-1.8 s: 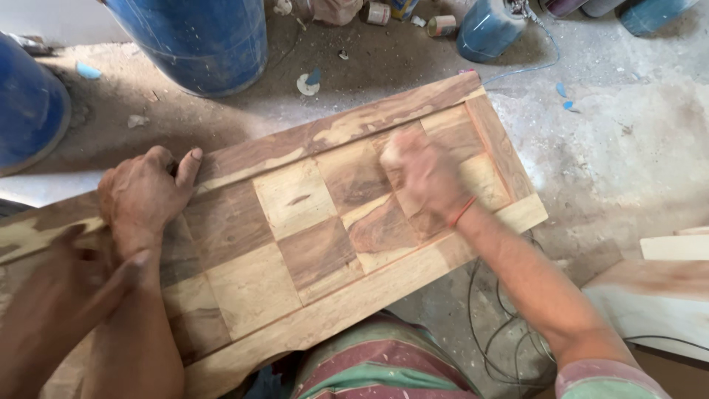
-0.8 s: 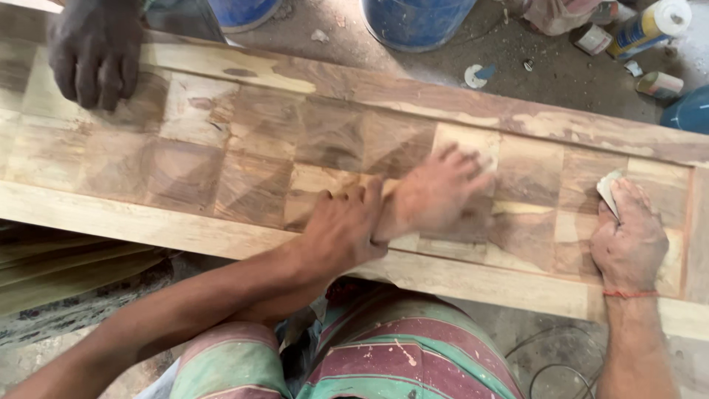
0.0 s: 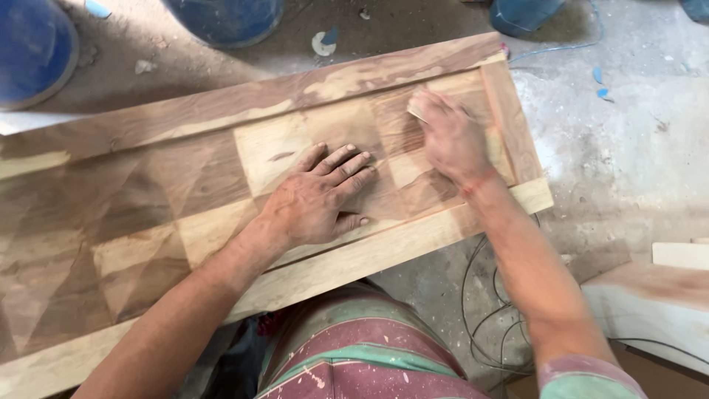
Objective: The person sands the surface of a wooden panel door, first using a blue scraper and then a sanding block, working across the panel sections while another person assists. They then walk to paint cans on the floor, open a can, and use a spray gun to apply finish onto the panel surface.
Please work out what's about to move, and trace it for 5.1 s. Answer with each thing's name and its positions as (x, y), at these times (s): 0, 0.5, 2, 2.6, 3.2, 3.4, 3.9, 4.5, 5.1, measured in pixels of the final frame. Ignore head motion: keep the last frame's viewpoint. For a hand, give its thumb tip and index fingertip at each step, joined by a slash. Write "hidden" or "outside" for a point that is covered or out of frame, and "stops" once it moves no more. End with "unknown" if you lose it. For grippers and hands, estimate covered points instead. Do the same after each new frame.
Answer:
beige sandpaper piece: (419, 109) (415, 101) (442, 110) (461, 121) (424, 141) (453, 107) (435, 153) (440, 125) (485, 173)
left hand: (369, 221)/(371, 165) (390, 199)/(389, 145) (395, 207)/(393, 155) stops
right hand: (425, 126)/(414, 107) (431, 118)/(425, 101) (456, 110)/(443, 102) (470, 134)/(469, 116) (443, 136)/(436, 115) (450, 129)/(447, 106) (447, 154)/(437, 132) (445, 143)/(444, 121) (473, 185)/(483, 168)

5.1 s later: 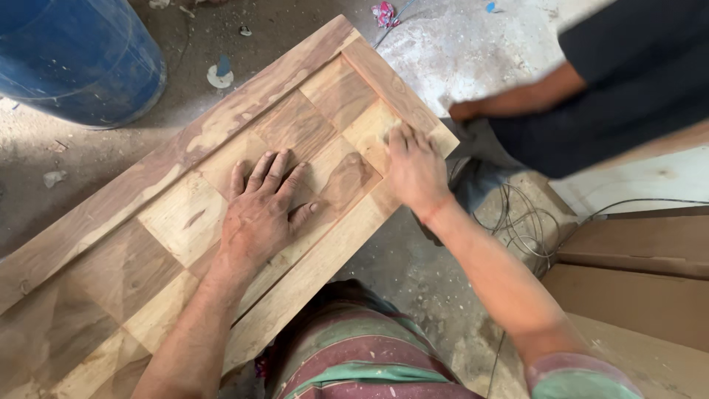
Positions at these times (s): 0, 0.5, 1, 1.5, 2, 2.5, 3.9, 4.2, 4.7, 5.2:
beige sandpaper piece: (392, 139) (413, 133) (366, 148) (342, 128) (361, 159) (377, 187) (328, 199) (347, 182) (320, 205) (308, 173)
left hand: (320, 205)/(300, 164) (400, 161)/(377, 129) (368, 128)/(351, 124) (350, 113)/(330, 101) (371, 132)/(359, 130) (372, 146)/(371, 137) (342, 197)/(334, 183) (361, 175)/(348, 165) (344, 191)/(323, 179) (339, 173)/(315, 160)
right hand: (388, 154)/(390, 135) (414, 137)/(406, 138) (392, 135)/(393, 122) (393, 136)/(382, 116) (397, 128)/(397, 108) (397, 129)/(398, 108) (394, 127)/(396, 110) stops

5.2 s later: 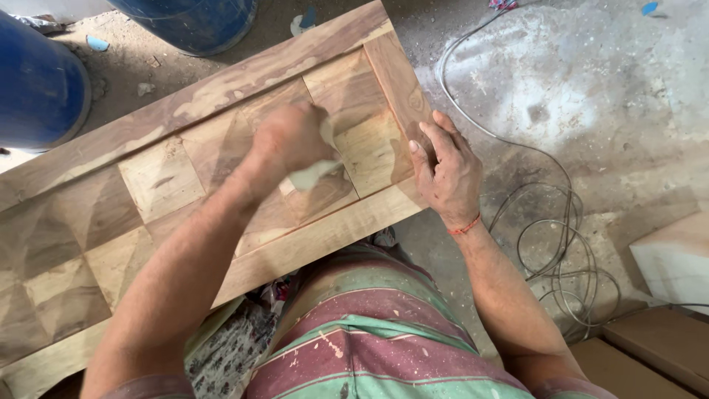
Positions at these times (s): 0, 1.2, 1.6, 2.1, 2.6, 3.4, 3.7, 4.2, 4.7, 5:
beige sandpaper piece: (315, 162) (365, 182) (367, 156) (355, 122) (337, 141) (365, 113) (366, 111) (356, 126) (365, 165) (374, 136)
left hand: (344, 171)/(328, 150) (377, 169)/(360, 145) (379, 138)/(351, 120) (378, 119)/(359, 109) (352, 129)/(336, 120) (364, 90)/(355, 106) (369, 89)/(357, 104) (362, 102)/(357, 97) (366, 144)/(361, 153) (307, 96)/(291, 74)
right hand: (414, 144)/(425, 125) (411, 147)/(422, 127) (409, 150)/(420, 129) (398, 156)/(409, 125) (400, 158)/(411, 128) (399, 157)/(411, 128) (395, 157)/(409, 129) (399, 156)/(411, 129) (362, 193)/(370, 134) (393, 159)/(382, 128)

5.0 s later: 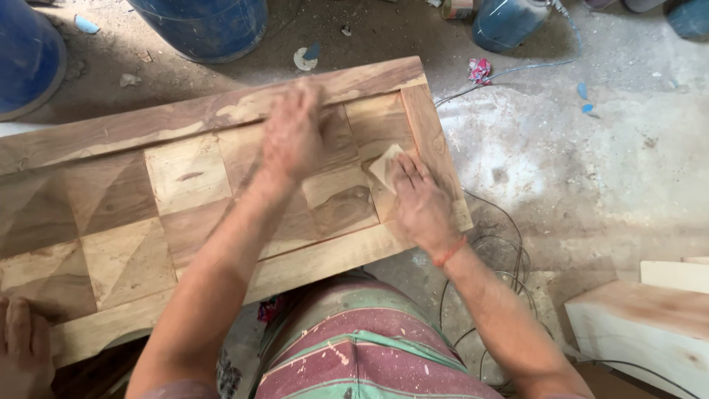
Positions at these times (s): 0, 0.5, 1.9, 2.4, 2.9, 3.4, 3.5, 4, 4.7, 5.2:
beige sandpaper piece: (389, 167) (392, 146) (245, 235) (268, 243) (259, 195) (388, 241) (442, 241) (484, 296) (512, 280) (512, 281)
left hand: (336, 120)/(324, 97) (337, 102)/(302, 87) (160, 188)/(180, 173) (195, 206)/(199, 195) (198, 207)/(201, 195) (198, 196)/(211, 183) (241, 180)/(257, 173) (468, 246)/(482, 261) (482, 271)/(484, 268) (505, 275)/(490, 277)
right hand: (403, 191)/(399, 161) (392, 170)/(397, 140) (274, 249)/(238, 236) (301, 249)/(266, 239) (266, 232)/(243, 212) (405, 256)/(390, 250) (456, 249)/(446, 244) (480, 315)/(494, 293) (535, 295)/(519, 292) (504, 308)/(488, 306)

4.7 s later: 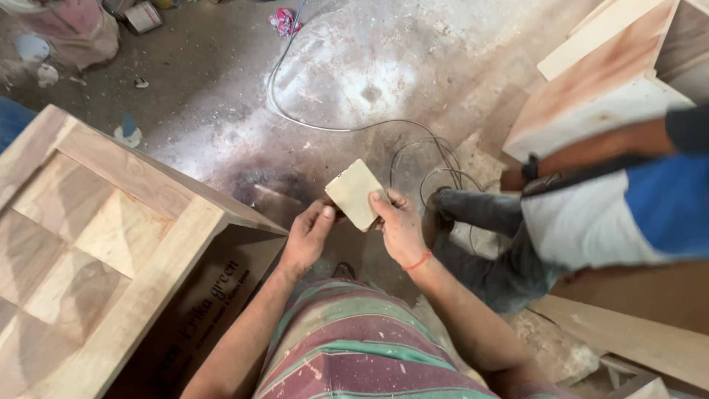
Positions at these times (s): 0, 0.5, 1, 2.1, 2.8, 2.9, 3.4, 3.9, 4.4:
beige sandpaper piece: (357, 194) (343, 199) outside hidden hidden hidden hidden hidden hidden
left hand: (328, 208)/(337, 201) (330, 201)/(325, 211) outside outside (146, 382)/(156, 373) (135, 356)/(140, 352) (154, 181)/(153, 183) (128, 175)/(98, 186) (145, 46)/(116, 47)
right hand: (375, 193)/(367, 199) (371, 221)/(363, 228) (274, 184)/(262, 179) (186, 201)/(176, 203) (197, 202)/(183, 199) (220, 203)/(198, 198) (387, 183)/(386, 177) (420, 154)/(424, 154) (363, 50)/(363, 48)

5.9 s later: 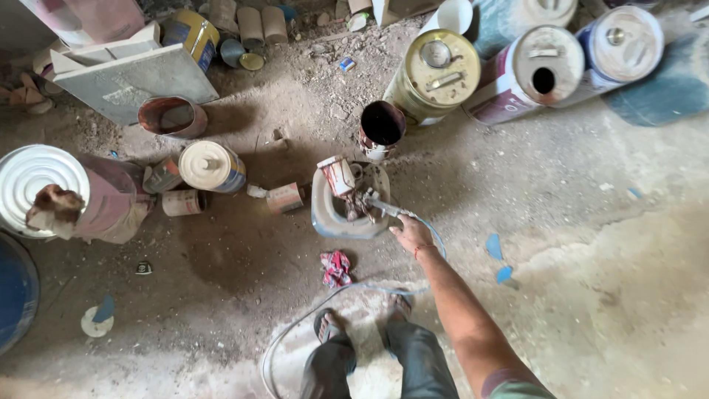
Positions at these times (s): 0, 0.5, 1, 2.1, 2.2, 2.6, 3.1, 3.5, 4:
spray gun with stained white cup: (348, 191) (345, 196) (341, 198) outside outside outside outside outside outside
stained round spray cup lid: (330, 162) (331, 166) (335, 167) outside outside hidden hidden hidden hidden
right hand: (390, 227)/(397, 211) (376, 222)/(385, 206) (371, 235)/(371, 228) outside outside outside outside outside unknown

